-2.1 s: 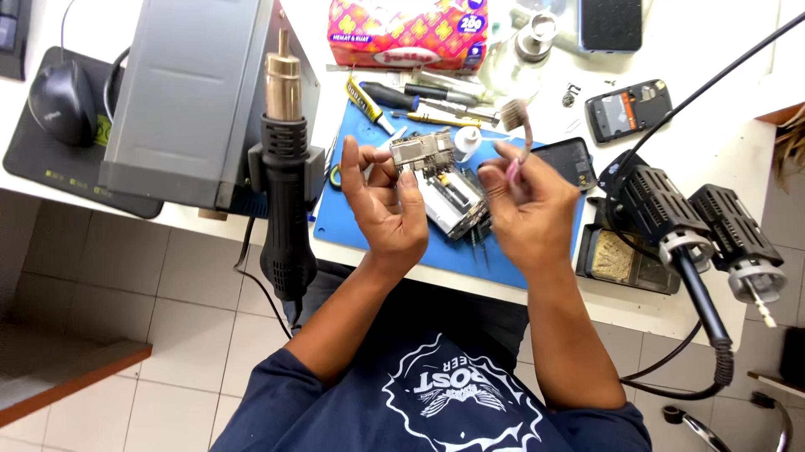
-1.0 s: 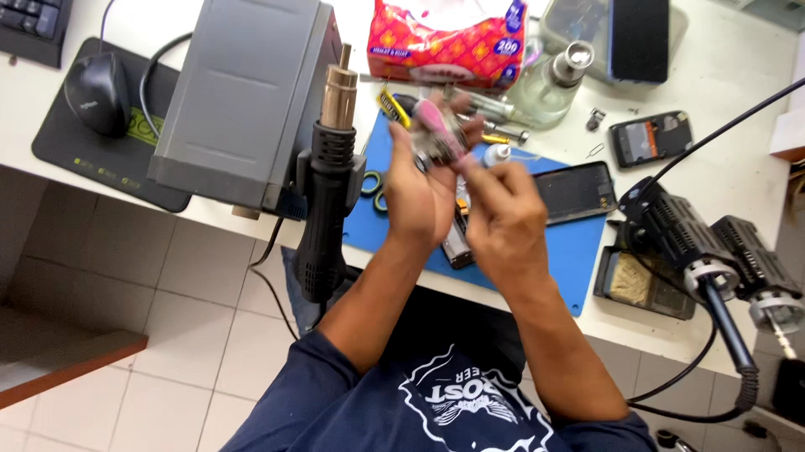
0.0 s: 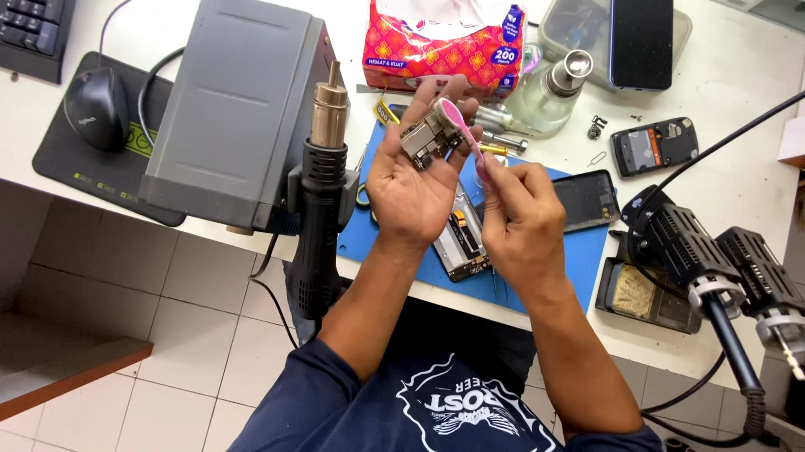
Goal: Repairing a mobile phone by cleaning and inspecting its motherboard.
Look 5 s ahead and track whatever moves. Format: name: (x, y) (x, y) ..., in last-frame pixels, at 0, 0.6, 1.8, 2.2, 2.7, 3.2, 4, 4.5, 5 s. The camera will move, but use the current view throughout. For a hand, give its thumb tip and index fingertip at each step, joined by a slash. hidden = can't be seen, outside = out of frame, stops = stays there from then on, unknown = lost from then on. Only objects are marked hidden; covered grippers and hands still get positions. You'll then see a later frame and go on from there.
phone motherboard: (430, 137) (430, 132) (420, 147) (423, 139) (413, 140) (446, 168) (432, 153) (450, 161) (422, 142)
pink and white toothbrush: (482, 163) (460, 191) (529, 149) (444, 194) (484, 179) (490, 176) (473, 165) (509, 132) (470, 169)
left hand: (394, 125)/(432, 81) (366, 126)/(419, 80) (383, 131)/(417, 87) (372, 123)/(418, 83) (368, 118)/(405, 79) (408, 136)/(447, 105) (389, 127)/(420, 95) (407, 134)/(464, 103) (366, 116)/(435, 86)
right hand: (489, 181)/(483, 154) (472, 208)/(453, 190) (538, 172)/(537, 140) (455, 209)/(438, 194) (502, 195)/(488, 167) (506, 192)/(495, 168) (458, 186)/(469, 153) (478, 158)/(484, 148) (479, 188)/(465, 163)

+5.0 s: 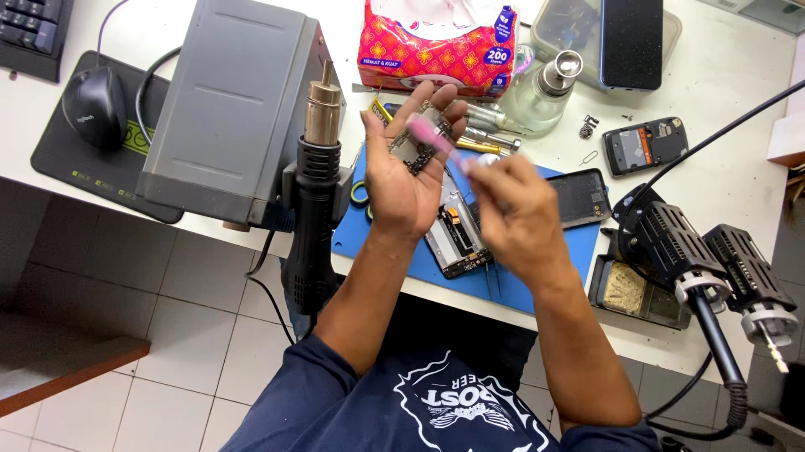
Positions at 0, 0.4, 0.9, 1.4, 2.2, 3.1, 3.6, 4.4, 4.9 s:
phone motherboard: (419, 139) (429, 149) (427, 144) (422, 149) (418, 160) (474, 185) (482, 181) (438, 155) (434, 151)
pink and white toothbrush: (465, 166) (482, 163) (456, 189) (450, 198) (516, 176) (527, 188) (514, 184) (498, 125) (498, 125)
green-handled precision knife: (489, 250) (489, 250) (489, 250) (489, 250) (489, 250) (489, 250) (489, 250) (570, 210) (516, 203)
left hand: (364, 113)/(432, 84) (368, 128)/(434, 91) (356, 131)/(414, 87) (350, 139)/(412, 89) (389, 148)/(372, 95) (423, 168)/(492, 138) (433, 147)/(506, 134) (390, 144)/(430, 111) (390, 142)/(427, 106)
right hand: (475, 185)/(461, 160) (489, 180)/(475, 162) (467, 209)/(452, 186) (458, 217)/(446, 200) (532, 196)/(526, 171) (528, 204)/(528, 189) (475, 217)/(491, 219) (585, 198)/(573, 187) (504, 203)/(499, 195)

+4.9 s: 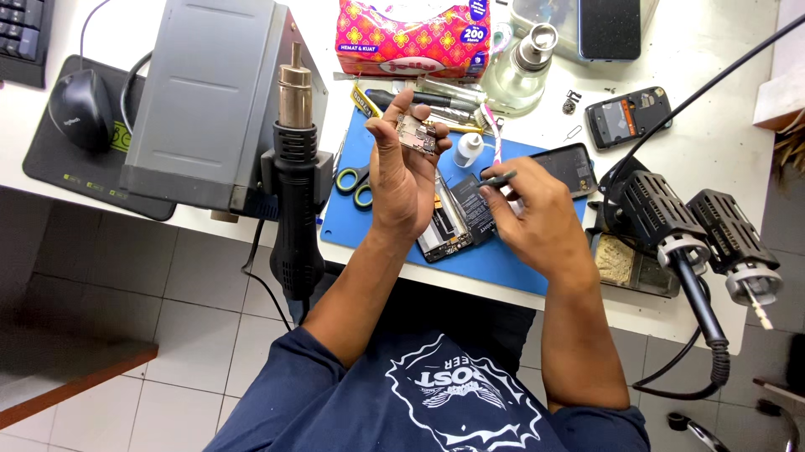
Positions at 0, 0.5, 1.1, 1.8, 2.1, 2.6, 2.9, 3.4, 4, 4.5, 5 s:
phone motherboard: (416, 134) (413, 110) (413, 119) (411, 123) (410, 121) (413, 123) (414, 121) (412, 122) (415, 120) (427, 119) (425, 117)
green-handled precision knife: (498, 180) (544, 91) (504, 132) (497, 141) (494, 144) (461, 176) (489, 159) (476, 156) (454, 178) (495, 146) (514, 131)
left hand: (371, 127)/(408, 90) (370, 96)/(385, 62) (372, 110)/(403, 84) (370, 111)/(410, 88) (371, 112)/(408, 90) (375, 108)/(408, 92) (371, 110)/(410, 89) (369, 113)/(410, 89) (377, 107)/(419, 92) (382, 106)/(426, 87) (395, 110)/(420, 83)
right hand: (487, 181)/(482, 173) (482, 102)/(519, 89) (443, 129)/(469, 120) (436, 133)/(462, 126) (432, 137)/(458, 129) (412, 149)/(428, 153) (438, 139)/(463, 139) (419, 142)/(444, 138) (405, 160)/(426, 159) (442, 135)/(465, 126) (459, 124)/(486, 119)

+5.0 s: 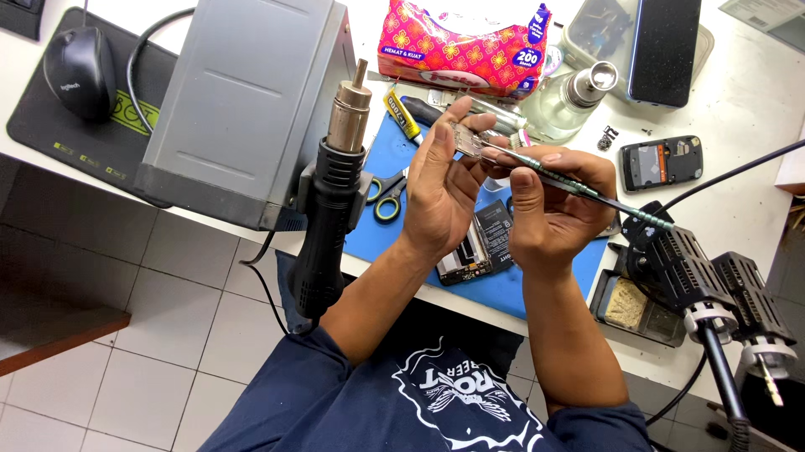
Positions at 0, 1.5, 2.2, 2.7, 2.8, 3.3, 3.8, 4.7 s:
phone motherboard: (467, 142) (496, 142) (485, 140) (477, 150) (479, 152) (478, 151) (475, 148) (490, 144)
green-handled precision knife: (579, 188) (602, 184) (601, 173) (589, 172) (590, 172) (597, 170) (591, 168) (590, 169)
left hand: (439, 132)/(465, 103) (464, 138)/(475, 92) (464, 145)/(465, 100) (463, 143)/(473, 104) (463, 142)/(468, 101) (463, 138)/(472, 103) (460, 135)/(471, 96) (471, 141)/(472, 107)
right hand: (517, 168)/(545, 166) (551, 154)/(584, 150) (545, 155)/(563, 148) (521, 158)/(537, 151) (515, 155)/(535, 148) (532, 151)/(548, 145) (526, 150)/(539, 145) (532, 149)/(548, 135)

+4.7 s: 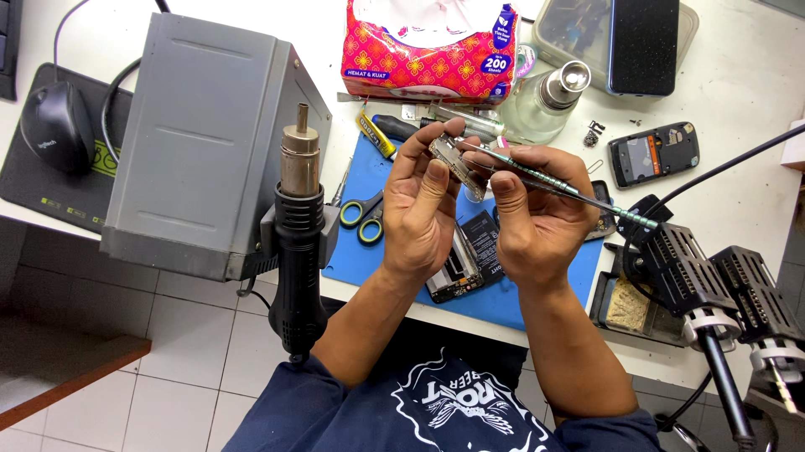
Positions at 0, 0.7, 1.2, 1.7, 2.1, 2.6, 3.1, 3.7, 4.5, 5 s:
phone motherboard: (458, 166) (466, 164) (440, 167) (446, 180) (445, 182) (438, 188) (432, 185) (435, 181) (430, 182) (428, 182)
green-handled precision knife: (560, 187) (556, 183) (561, 192) (556, 194) (557, 200) (553, 210) (542, 211) (538, 204) (544, 205) (514, 208)
left hand: (440, 163)/(439, 127) (460, 171)/(425, 111) (410, 154)/(430, 113) (423, 154)/(444, 122) (407, 150)/(447, 128) (378, 147)/(450, 132) (372, 142)/(451, 136) (370, 144)/(451, 138) (367, 151)/(437, 134) (367, 156)/(432, 135)
right hand: (498, 171)/(514, 154) (502, 168)/(516, 150) (519, 173)/(530, 162) (508, 172)/(516, 160) (506, 177)/(514, 165) (493, 188)/(501, 178) (480, 189)/(492, 177) (483, 181)/(491, 171) (489, 185)/(496, 177) (455, 186)/(462, 180)

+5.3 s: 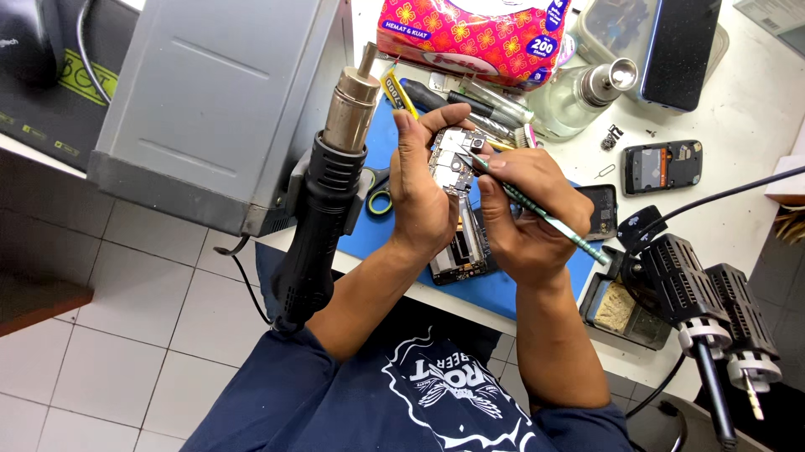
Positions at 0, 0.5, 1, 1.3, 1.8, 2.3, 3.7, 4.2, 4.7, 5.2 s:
phone motherboard: (455, 159) (452, 159) (447, 159) (446, 158) (448, 158) (453, 158) (496, 151) (492, 149) (471, 153) (443, 187)
green-handled precision knife: (538, 211) (545, 203) (521, 210) (520, 209) (526, 206) (560, 201) (593, 222) (595, 205) (604, 182) (566, 185)
left hand: (396, 122)/(463, 110) (392, 120)/(460, 108) (381, 115)/(458, 105) (381, 112)/(459, 106) (381, 115)/(461, 106) (393, 112)/(459, 96) (454, 126)/(524, 122) (458, 124)/(515, 109) (442, 147)/(474, 113) (408, 184)/(449, 148)
right hand: (481, 173)/(490, 169) (487, 171)/(498, 166) (471, 181)/(482, 171) (472, 184)/(482, 178) (481, 185)/(491, 177) (513, 177)/(523, 162) (563, 211)/(574, 183) (558, 183)/(556, 167) (568, 187)/(573, 160) (553, 205)/(564, 191)

